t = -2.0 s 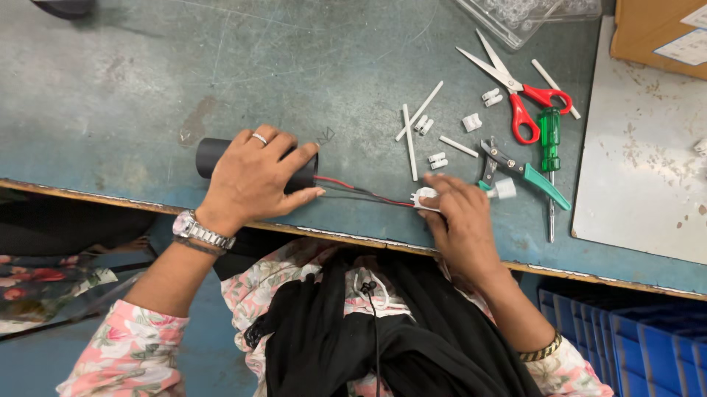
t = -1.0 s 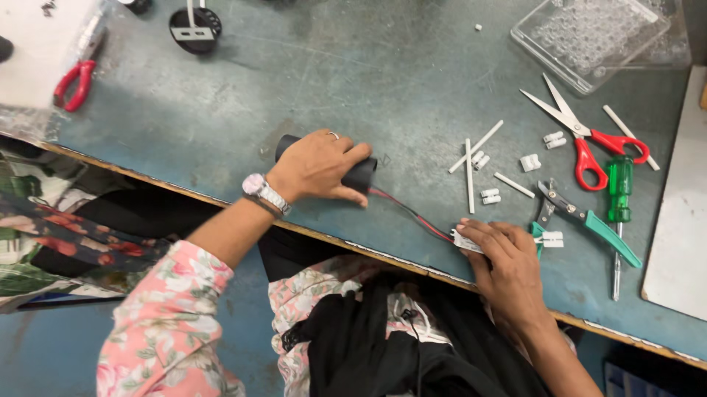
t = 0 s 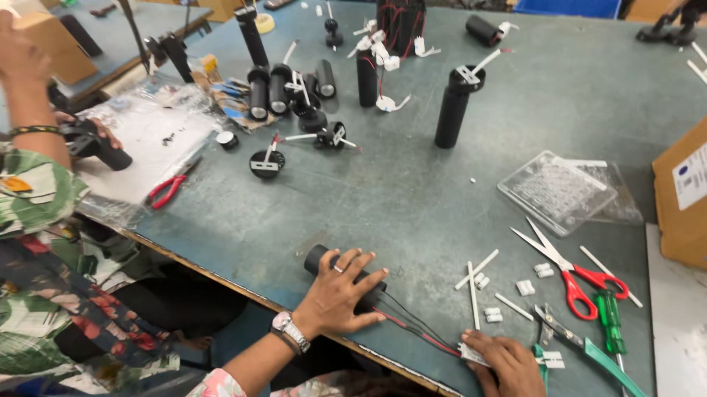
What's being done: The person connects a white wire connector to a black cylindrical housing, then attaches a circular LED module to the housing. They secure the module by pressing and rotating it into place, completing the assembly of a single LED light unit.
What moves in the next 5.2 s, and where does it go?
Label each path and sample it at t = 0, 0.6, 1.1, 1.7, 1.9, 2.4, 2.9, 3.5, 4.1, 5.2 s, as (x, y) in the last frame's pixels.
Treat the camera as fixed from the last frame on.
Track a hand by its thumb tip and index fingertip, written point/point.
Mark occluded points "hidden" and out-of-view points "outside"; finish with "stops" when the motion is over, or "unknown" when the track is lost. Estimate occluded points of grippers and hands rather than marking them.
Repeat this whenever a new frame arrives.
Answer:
black cylindrical housing: (345, 278) (343, 284) (335, 285) (318, 303) stops
white wire connector: (553, 360) (562, 355) (551, 361) (542, 356) (542, 358) (539, 364) (547, 377) (542, 376) (539, 377) (632, 366)
left hand: (381, 318)/(384, 272) (390, 324)/(383, 274) (392, 343)/(401, 308) (471, 368)/(469, 331) (468, 371)/(466, 341) (468, 368)/(467, 338) (523, 380)/(530, 362) (518, 376)/(514, 374) (517, 376)/(514, 374) (519, 380)/(520, 378)
right hand: (472, 364)/(467, 337) (485, 362)/(478, 334) (467, 369)/(467, 330) (479, 379)/(490, 329) (552, 378)/(559, 341) (538, 375)/(533, 351) (545, 387)/(542, 362) (549, 389)/(540, 364) (550, 382)/(539, 362) (621, 371)/(619, 359)

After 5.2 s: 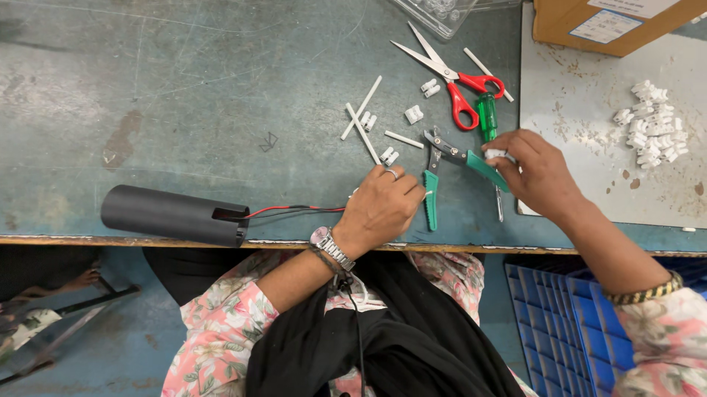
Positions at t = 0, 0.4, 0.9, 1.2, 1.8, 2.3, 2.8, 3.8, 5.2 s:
white wire connector: (497, 156) (458, 186) (445, 191) (443, 193) (439, 195) (436, 192) (442, 194) (437, 199) (435, 194)
right hand: (488, 162)/(488, 153) (461, 190)/(455, 177) (446, 199)/(440, 184) (444, 202)/(437, 178) (437, 205)/(440, 170) (436, 201)/(442, 168) (444, 197)/(439, 186) (437, 204)/(437, 194) (433, 200)/(440, 189)

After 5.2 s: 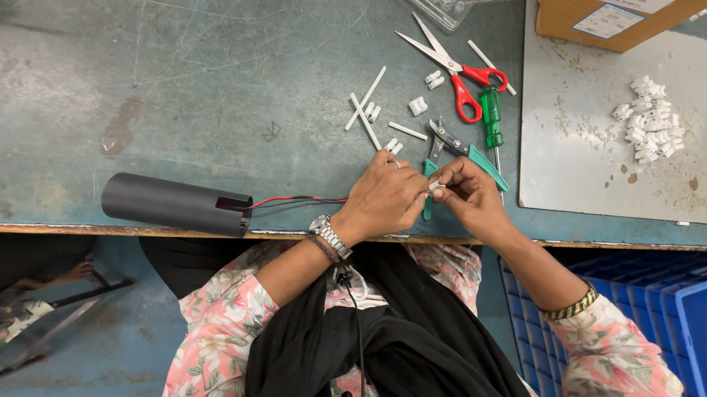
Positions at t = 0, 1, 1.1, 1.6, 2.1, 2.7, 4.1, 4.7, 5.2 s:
black cylindrical housing: (177, 205) (177, 205) (177, 205) (177, 205) (177, 205) (177, 205) (297, 35) (297, 50) (297, 50)
white driver box with wires: hidden hidden hidden hidden (389, 189) hidden (307, 157) (304, 182) (298, 149)
white wire connector: (435, 187) (434, 186) (434, 183) (422, 170) (405, 162) (433, 167) (457, 148) (360, 205) (332, 199)
left hand: (424, 197)/(417, 194) (420, 193)/(416, 191) (420, 191)/(414, 189) (419, 177)/(406, 167) (391, 163)/(403, 156) (430, 177)/(439, 153) (356, 51)/outside (161, 76)/(129, 48) outside
right hand: (434, 193)/(441, 183) (430, 196)/(425, 180) (431, 195)/(427, 177) (437, 187)/(443, 160) (418, 204)/(426, 179) (421, 186)/(445, 156) (428, 167)/(463, 142) (349, 203)/(352, 195) (330, 197)/(327, 192)

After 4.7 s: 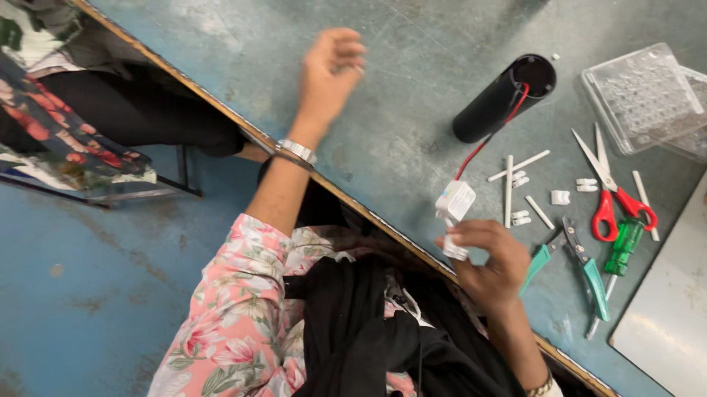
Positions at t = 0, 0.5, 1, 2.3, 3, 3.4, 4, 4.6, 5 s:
white driver box with wires: (456, 200) (446, 173) (448, 164) (501, 189) stops
white wire connector: (455, 248) (425, 227) (421, 219) (449, 231) (508, 244) stops
round black module with white cable: hidden hidden outside (397, 175) (407, 186) (413, 209) (452, 240) (410, 172) (392, 165)
left hand: (359, 65)/(355, 35) outside outside (425, 235)/(424, 227) (427, 247)/(424, 243) (438, 263)/(436, 258) (466, 202)/(471, 175) (395, 114)/(398, 115) (415, 153)/(412, 141)
right hand: (444, 241)/(456, 235) (421, 227)/(423, 221) (412, 228)/(414, 213) (451, 238)/(442, 211) (442, 148)/(448, 127) (447, 151)/(430, 145) (466, 181)/(456, 174) (533, 216)/(535, 207) (506, 246)/(489, 226)

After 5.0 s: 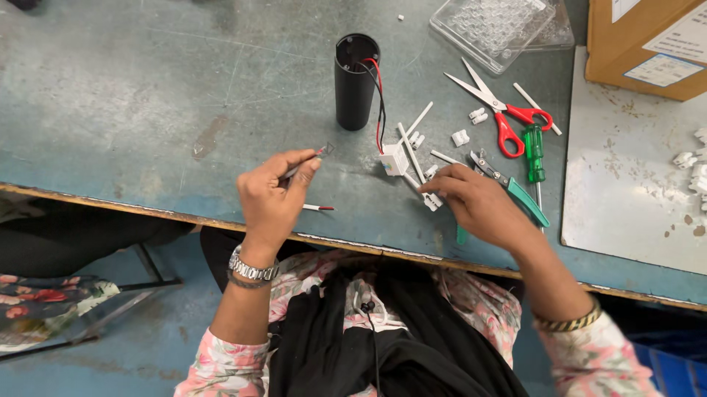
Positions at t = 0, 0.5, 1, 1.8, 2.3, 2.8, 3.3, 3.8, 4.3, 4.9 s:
white driver box with wires: (394, 160) (394, 160) (348, 167) (301, 144) (285, 150) (298, 147) hidden hidden hidden hidden
white wire connector: (432, 201) (428, 208) (360, 216) (263, 113) (209, 125) (235, 132) (255, 152) (266, 154) (274, 152) (300, 148)
round black module with white cable: (288, 183) (266, 186) (292, 194) (270, 215) (242, 217) (248, 198) (255, 200) (266, 197) (275, 200) hidden
left hand: (316, 160)/(309, 151) (346, 183)/(349, 170) (297, 162)/(296, 151) (235, 179)/(234, 174) (207, 174)/(207, 174) (223, 157)/(225, 160) (250, 159)/(252, 164) (266, 163)/(268, 165) (271, 154)/(274, 154) (285, 166)/(284, 164)
right hand: (448, 199)/(424, 189) (447, 206)/(421, 198) (373, 231)/(369, 207) (272, 139)/(287, 124) (224, 143)/(240, 128) (253, 138)/(244, 130) (268, 152)/(259, 150) (278, 157)/(275, 155) (291, 154)/(272, 147) (314, 148)/(298, 140)

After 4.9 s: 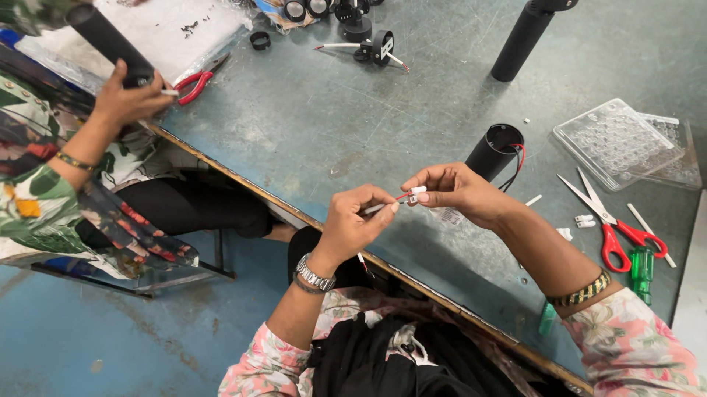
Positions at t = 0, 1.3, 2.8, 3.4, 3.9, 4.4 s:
white wire connector: (418, 195) (411, 204) hidden hidden (417, 176) (384, 145)
round black module with white cable: hidden (334, 227) (383, 227) (434, 181) (403, 145) (328, 130)
left hand: (393, 206)/(391, 205) (400, 217)/(399, 211) (427, 161)/(397, 169) unknown
right hand: (419, 200)/(406, 190) (407, 215)/(403, 196) (418, 179)/(406, 169) (427, 151)/(420, 148) (475, 181)/(501, 140) outside

